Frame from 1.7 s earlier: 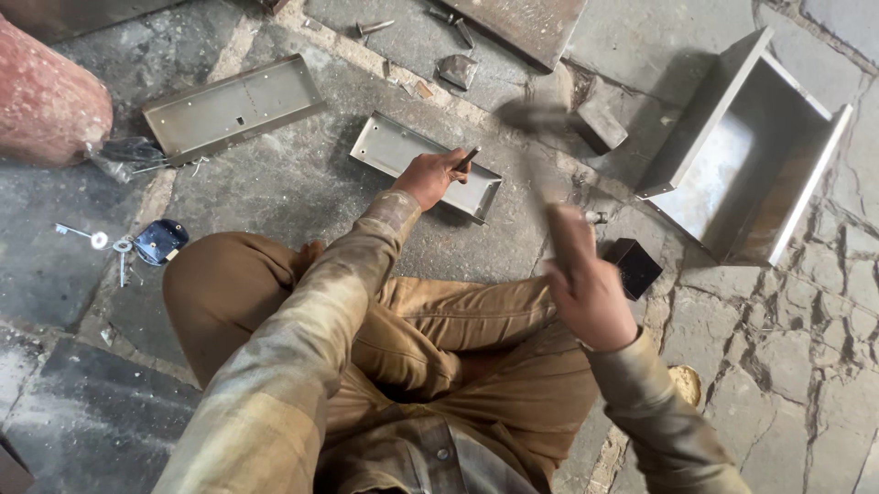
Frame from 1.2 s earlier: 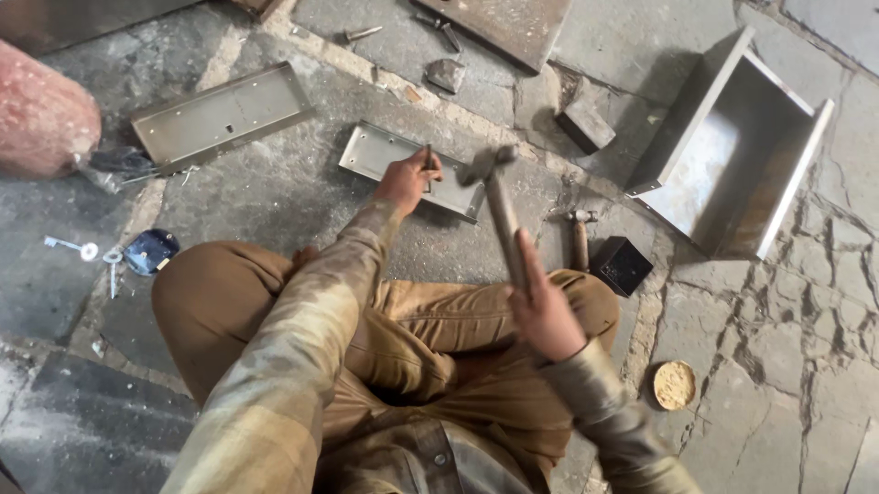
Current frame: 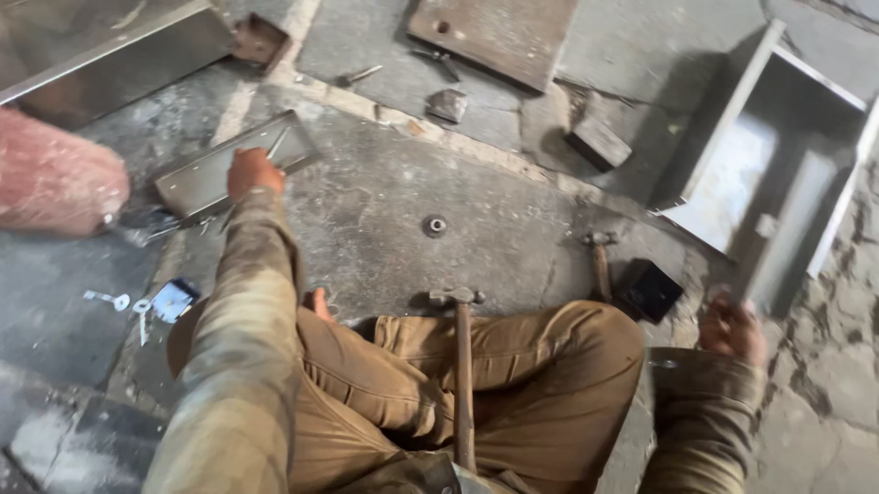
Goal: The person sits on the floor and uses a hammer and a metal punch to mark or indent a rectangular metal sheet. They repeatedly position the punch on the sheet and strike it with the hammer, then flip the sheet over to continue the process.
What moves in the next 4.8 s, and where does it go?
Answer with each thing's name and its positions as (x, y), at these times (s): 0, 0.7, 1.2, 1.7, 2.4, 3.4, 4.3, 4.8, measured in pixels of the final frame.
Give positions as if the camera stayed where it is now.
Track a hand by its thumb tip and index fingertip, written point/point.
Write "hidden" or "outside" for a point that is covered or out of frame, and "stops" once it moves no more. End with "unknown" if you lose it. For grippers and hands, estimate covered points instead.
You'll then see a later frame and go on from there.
shallow rectangular metal tray: (783, 231) (734, 246) stops
shallow rectangular metal tray: (236, 167) (360, 199) (371, 205) (376, 209) (368, 212) (369, 211) (362, 211) (362, 211)
large ball-peen hammer with long wooden handle: (463, 370) (463, 370) (463, 370) (463, 370) (466, 375) (472, 373) (545, 289) (548, 235)
thin metal punch: (271, 151) (389, 211) (391, 225) (388, 228) (376, 215) (377, 215) (450, 205) (444, 211)
left hand: (280, 172)/(267, 155) (392, 226)/(391, 213) (402, 238)/(401, 223) (409, 241)/(408, 225) (368, 202)/(365, 201) (373, 205)/(369, 201) (462, 210)/(464, 195) (458, 213)/(457, 205)
right hand: (748, 289)/(747, 280) (571, 246)/(571, 229) (438, 239)/(434, 230) (444, 238)/(440, 229) (475, 368)/(459, 349) (468, 382)/(478, 346) (546, 346)/(569, 281) (543, 301)/(564, 242)

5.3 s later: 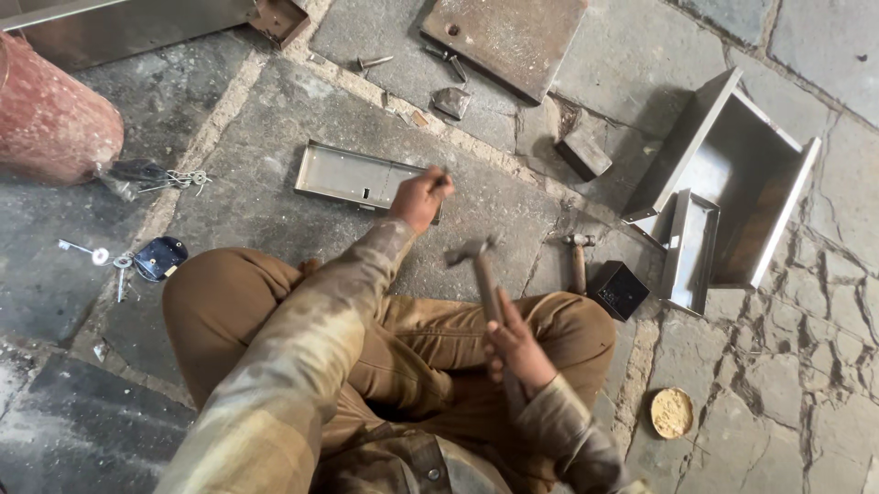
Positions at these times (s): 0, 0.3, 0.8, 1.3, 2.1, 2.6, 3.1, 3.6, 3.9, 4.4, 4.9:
shallow rectangular metal tray: (368, 181) (373, 179) (368, 176) (387, 165) (392, 168) (385, 168) (387, 169) (378, 165) (378, 165) (378, 165) (383, 173)
large ball-peen hammer with long wooden handle: (493, 313) (459, 356) (459, 356) (459, 356) (459, 356) (459, 356) (460, 354) (517, 291) (603, 199) (514, 219) (469, 341)
thin metal punch: (439, 184) (384, 222) (384, 223) (373, 196) (376, 192) (377, 196) (381, 192) (445, 187) (445, 186) (447, 189) (367, 164)
left hand: (453, 177)/(450, 178) (393, 191)/(390, 204) (400, 196)/(388, 215) (397, 183)/(386, 200) (365, 175)/(362, 175) (370, 182)/(365, 179) (378, 181)/(370, 176) (456, 194)/(449, 186) (456, 195)/(450, 188) (454, 196)/(450, 193) (382, 178)/(377, 176)
right hand: (496, 321)/(506, 282) (489, 243)/(483, 231) (446, 181)/(436, 163) (444, 199)/(444, 195) (444, 204)/(444, 194) (477, 274)/(469, 262) (465, 353)/(478, 318) (504, 337)/(529, 281) (556, 281)/(619, 224) (523, 269)/(531, 214) (471, 345)/(473, 316)

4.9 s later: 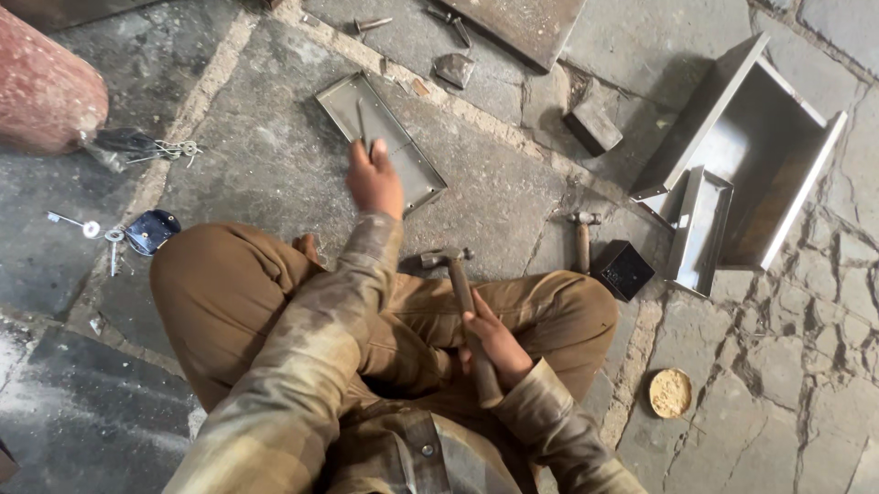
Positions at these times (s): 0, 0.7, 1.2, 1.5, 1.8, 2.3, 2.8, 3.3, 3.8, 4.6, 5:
shallow rectangular metal tray: (380, 144) (469, 172) (467, 170) (467, 169) (467, 167) (468, 167) (466, 168) (464, 172) (464, 172) (465, 150) (411, 150)
large ball-peen hammer with long wooden handle: (468, 318) (454, 328) (454, 328) (454, 328) (454, 328) (454, 328) (454, 328) (451, 328) (503, 219) (429, 303) (429, 303)
thin metal punch: (364, 134) (397, 135) (391, 163) (382, 161) (381, 153) (378, 156) (403, 149) (449, 152) (449, 166) (403, 124) (364, 107)
left hand: (379, 150)/(375, 147) (417, 135)/(415, 118) (411, 175)/(398, 174) (401, 162)/(387, 162) (376, 138)/(370, 135) (376, 141)/(370, 138) (404, 134)/(403, 128) (454, 161)/(464, 147) (455, 168)/(464, 156) (413, 128)/(416, 128) (355, 109)/(359, 106)
right hand: (470, 323)/(472, 294) (489, 174)/(477, 174) (478, 184)/(468, 197) (475, 188)/(468, 196) (473, 186)/(468, 193) (475, 186)/(468, 193) (473, 186)/(466, 194) (440, 334)/(452, 295) (517, 258)/(533, 197) (542, 210)/(529, 205) (460, 171)/(455, 165)

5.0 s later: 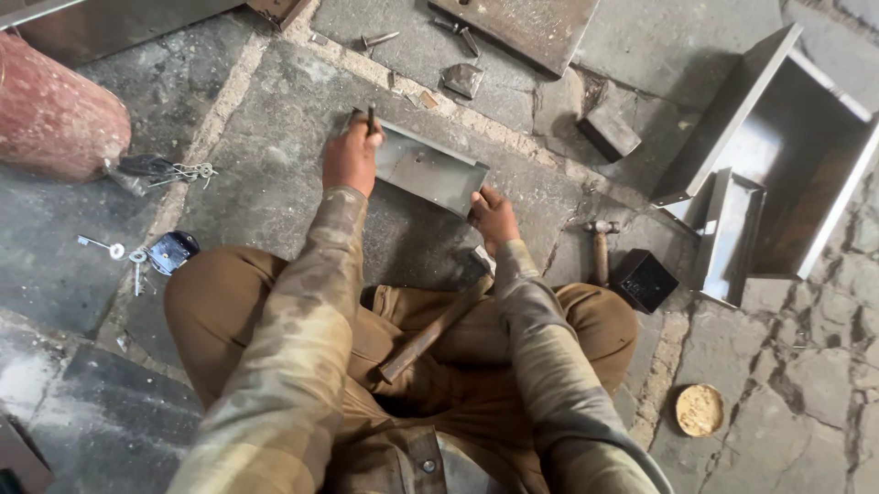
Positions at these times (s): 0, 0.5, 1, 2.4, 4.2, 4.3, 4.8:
shallow rectangular metal tray: (419, 167) (412, 161) (411, 162) (408, 164) (321, 132) (325, 134) (379, 145)
large ball-peen hammer with long wooden handle: (439, 324) (439, 324) (439, 324) (556, 206) hidden hidden (457, 333)
thin metal punch: (371, 126) (391, 169) (384, 169) (455, 183) hidden hidden (371, 164)
left hand: (362, 129)/(366, 125) (383, 151)/(381, 149) (380, 153)/(379, 152) (462, 189)/(472, 169) (391, 121)/(382, 109) (385, 112)/(377, 101) (360, 142)/(355, 140)
right hand: (470, 186)/(465, 179) (470, 188)/(476, 181) (450, 312)/(449, 304) (552, 274)/(574, 213) (428, 145)/(428, 149) (435, 145)/(434, 149) (446, 167)/(448, 163)

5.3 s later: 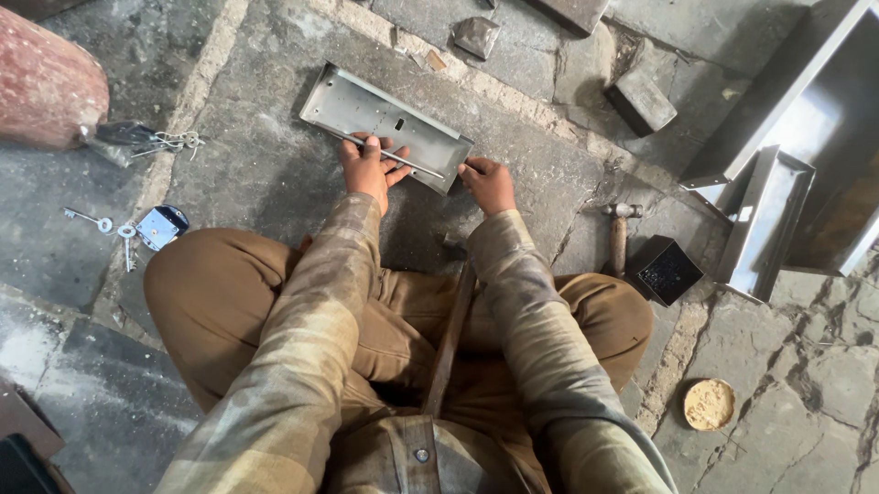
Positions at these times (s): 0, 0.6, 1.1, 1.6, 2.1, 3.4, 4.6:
shallow rectangular metal tray: (386, 128) (386, 128) (381, 127) (381, 127) (381, 127) (378, 127) (361, 142)
large ball-peen hammer with long wooden handle: (452, 327) (452, 327) (476, 320) (543, 257) (584, 190) (449, 315) (449, 315)
thin metal punch: (383, 152) (381, 151) (394, 136) (463, 155) (456, 161) (392, 88) (404, 117)
left hand: (373, 135)/(370, 131) (377, 140)/(375, 135) (401, 133)/(398, 127) (469, 155)/(468, 150) (458, 158)/(462, 154) (407, 81)/(399, 80) (411, 108)/(409, 104)
right hand: (455, 159)/(458, 155) (495, 271)/(491, 254) (476, 323)/(473, 303) (553, 316)/(581, 252) (575, 267)/(619, 205) (458, 145)/(472, 138) (431, 186)/(457, 181)

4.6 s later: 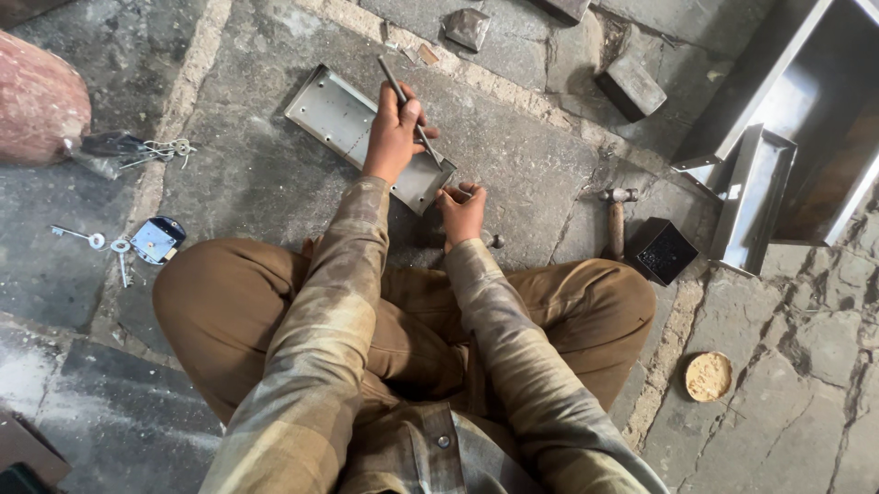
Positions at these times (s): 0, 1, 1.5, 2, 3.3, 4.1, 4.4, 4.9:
large ball-peen hammer with long wooden handle: (475, 295) (479, 318) (531, 307) (534, 242) (555, 198) (538, 203) stops
thin metal punch: (409, 111) (442, 122) (472, 141) (467, 144) (516, 224) (455, 193) stops
small ball-peen hammer with short wooden handle: (615, 224) (615, 224) (615, 224) (615, 224) (615, 224) (647, 179) (527, 114) (502, 103)
left hand: (416, 101)/(413, 97) (455, 112)/(454, 115) (483, 147)/(483, 141) (464, 151)/(472, 147) (434, 175)/(430, 172) (427, 141)/(412, 120) (432, 140)/(419, 127) (419, 135)/(424, 128)
right hand: (438, 179)/(463, 173) (473, 327)/(497, 281) (519, 324)/(545, 270) (562, 263)/(586, 195) (508, 211)/(501, 197) (631, 180)/(649, 156) (542, 134)/(542, 93) (519, 118)/(509, 79)

